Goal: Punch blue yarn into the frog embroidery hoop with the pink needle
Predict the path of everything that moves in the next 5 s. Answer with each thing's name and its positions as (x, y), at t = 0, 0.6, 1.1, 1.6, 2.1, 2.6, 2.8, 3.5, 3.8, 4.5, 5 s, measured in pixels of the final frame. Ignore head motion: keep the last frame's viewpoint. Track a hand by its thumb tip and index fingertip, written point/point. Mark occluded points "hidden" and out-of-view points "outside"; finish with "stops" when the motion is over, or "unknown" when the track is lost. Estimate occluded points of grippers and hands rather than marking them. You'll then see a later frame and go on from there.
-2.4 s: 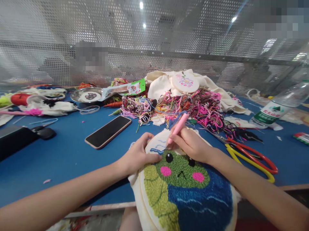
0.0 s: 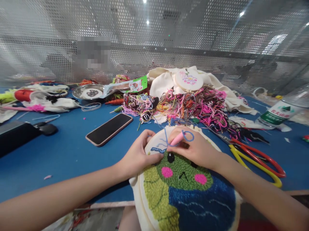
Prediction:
pink punch needle: (177, 139) (194, 125) (194, 129) (186, 136) (199, 131) (183, 146) (202, 130) (198, 128) (199, 130) (201, 132) (193, 147)
right hand: (168, 149)/(172, 147) (179, 137)/(179, 139) (179, 140)/(179, 143) (172, 147)/(177, 146) (183, 139)/(181, 143) (172, 150)/(178, 151) (183, 140)/(182, 145) (181, 140)/(183, 143) (181, 143)/(183, 145) (183, 143)/(183, 148) (176, 154)/(183, 154)

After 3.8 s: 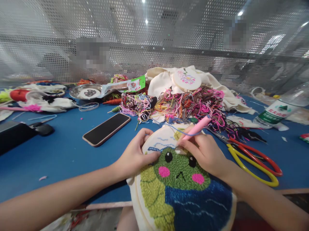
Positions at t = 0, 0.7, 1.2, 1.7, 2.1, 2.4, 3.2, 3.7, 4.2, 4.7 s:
pink punch needle: (196, 129) (198, 132) (190, 147) (198, 134) (187, 147) (197, 136) (186, 148) (207, 139) (188, 153) (216, 145)
right hand: (178, 142)/(180, 145) (180, 142)/(180, 147) (173, 154)/(180, 154) (181, 144)/(182, 148) (173, 155)/(178, 153) (180, 148)/(181, 149) (173, 156)/(178, 154) (189, 148)/(187, 149) (180, 154)/(182, 154) (195, 150)/(192, 149)

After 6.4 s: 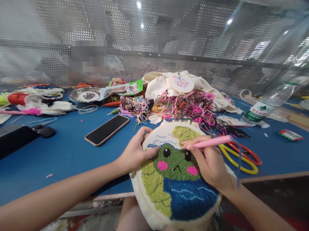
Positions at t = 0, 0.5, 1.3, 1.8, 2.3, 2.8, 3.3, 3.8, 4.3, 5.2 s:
frog embroidery hoop: (178, 175) (177, 175) (178, 175) (177, 175) (177, 175) (178, 175) (178, 177) (178, 175) (157, 153) (158, 148)
pink punch needle: (210, 142) (187, 146) (201, 140) (205, 140) (202, 145) (204, 143) (206, 142) (193, 149) (167, 124) (175, 121)
left hand: (160, 147)/(154, 136) (160, 148)/(154, 136) (160, 147)/(155, 136) (160, 148)/(154, 137) (160, 149)/(153, 137) (158, 150)/(153, 138) (157, 150)/(151, 139) (159, 148)/(153, 135) (143, 123)/(142, 118) (141, 132)/(142, 129)
right hand: (191, 147)/(188, 146) (180, 150)/(179, 148) (185, 147)/(183, 146) (189, 147)/(187, 146) (185, 151)/(187, 150) (187, 148)/(187, 149) (186, 146)/(186, 147) (177, 150)/(178, 152) (159, 134)/(165, 134) (191, 138)/(199, 142)

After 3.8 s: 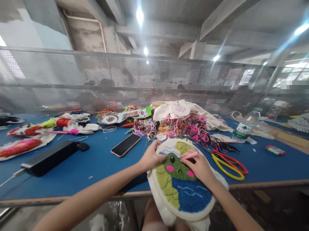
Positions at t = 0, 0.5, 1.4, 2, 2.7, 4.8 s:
frog embroidery hoop: (182, 178) (165, 162) (166, 159) (167, 160) stops
pink punch needle: (190, 156) (172, 139) (177, 137) stops
small red, green and white box: (275, 151) (275, 151) (275, 151) (267, 149) (159, 143) (165, 140)
left hand: (167, 157)/(162, 148) (155, 139)/(153, 136) (153, 146)/(153, 144) (151, 150)/(153, 145) (161, 144)/(163, 138) (163, 145)/(166, 133)
right hand: (181, 160)/(181, 161) (167, 148)/(171, 148) (190, 150)/(197, 154) (261, 143)/(265, 144) (160, 146)/(156, 138) (157, 143)/(158, 140)

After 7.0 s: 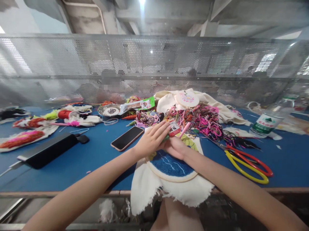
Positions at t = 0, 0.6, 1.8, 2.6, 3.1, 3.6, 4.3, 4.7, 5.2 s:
frog embroidery hoop: (173, 157) (173, 157) (173, 157) (173, 157) (173, 157) (173, 157) (173, 156) (173, 153) (171, 146)
small red, green and white box: (172, 133) (171, 135) (155, 129) hidden hidden hidden (118, 129) stops
left hand: (166, 141)/(171, 127) (167, 141)/(172, 127) (150, 127)/(155, 127) unknown
right hand: (161, 134)/(162, 132) (161, 134)/(161, 132) (156, 140)/(157, 140) (154, 147)/(156, 146) unknown

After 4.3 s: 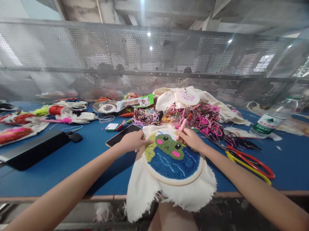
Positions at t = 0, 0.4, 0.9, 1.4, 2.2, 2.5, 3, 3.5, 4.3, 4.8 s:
frog embroidery hoop: (172, 156) (172, 153) (170, 146) (164, 144) stops
pink punch needle: (182, 128) (182, 127) (181, 127) (187, 124) (197, 124) (197, 125) (177, 133) (192, 123) (178, 133) (191, 121)
left hand: (153, 140)/(143, 142) (154, 139)/(144, 145) (150, 132)/(153, 127) (153, 125)/(151, 121) (155, 128)/(150, 117) (155, 128)/(151, 117) (154, 128)/(150, 118) stops
right hand: (175, 129)/(178, 138) (177, 128)/(178, 137) (176, 131)/(177, 133) (180, 129)/(178, 132) (185, 129)/(185, 129) (185, 130)/(186, 130) (170, 137)/(175, 137) (182, 129)/(183, 127) (172, 137)/(176, 138) (182, 128)/(183, 126)

